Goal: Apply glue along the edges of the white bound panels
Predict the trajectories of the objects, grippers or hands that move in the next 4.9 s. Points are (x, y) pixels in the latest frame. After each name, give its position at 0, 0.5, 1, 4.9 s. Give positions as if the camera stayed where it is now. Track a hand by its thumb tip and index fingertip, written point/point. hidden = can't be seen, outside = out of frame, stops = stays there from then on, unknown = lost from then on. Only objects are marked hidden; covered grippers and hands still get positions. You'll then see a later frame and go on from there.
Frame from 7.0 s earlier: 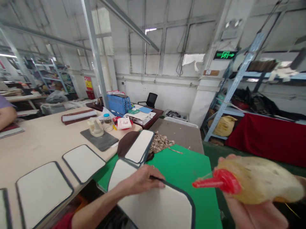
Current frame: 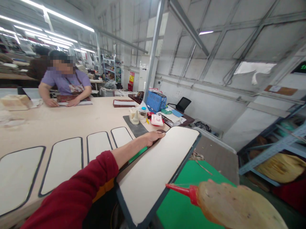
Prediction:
glue squeeze bottle with red nozzle: hidden (232, 206) (224, 207) (247, 203)
white panel with dark binding: (158, 170) (160, 167) (161, 164) (158, 157)
left hand: (170, 134)/(167, 137) (169, 133)/(168, 135) (167, 132)/(167, 134) (163, 145)/(169, 139)

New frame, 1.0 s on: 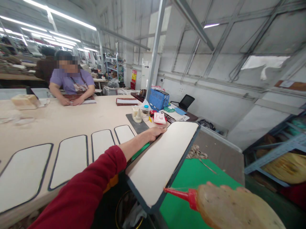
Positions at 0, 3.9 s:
glue squeeze bottle with red nozzle: (229, 207) (254, 203)
white panel with dark binding: (164, 162) (160, 155)
left hand: (169, 130)/(170, 132) (166, 143)/(172, 137)
right hand: (208, 189)/(212, 186) (267, 204)/(260, 187)

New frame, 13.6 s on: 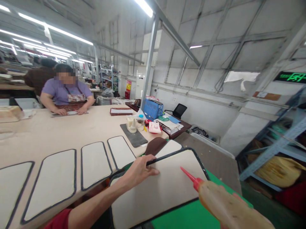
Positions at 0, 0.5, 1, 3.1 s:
glue squeeze bottle with red nozzle: hidden hidden (197, 197) (153, 159)
white panel with dark binding: (158, 188) (161, 179) (157, 181) (125, 162)
left hand: (159, 172)/(158, 166) (161, 161)/(158, 158) (159, 164)/(158, 161) (126, 149)/(128, 149)

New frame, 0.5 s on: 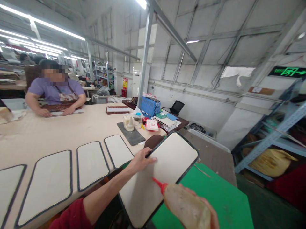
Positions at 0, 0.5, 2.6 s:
glue squeeze bottle with red nozzle: hidden (194, 193) (150, 157)
white panel with dark binding: (158, 177) (154, 179) (122, 161)
left hand: (158, 159)/(155, 156) (155, 162)/(155, 158) (123, 147)/(125, 148)

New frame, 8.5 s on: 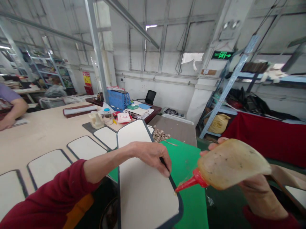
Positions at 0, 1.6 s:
white panel with dark binding: (143, 178) (123, 172)
left hand: (168, 179)/(170, 182) (150, 153)/(145, 155)

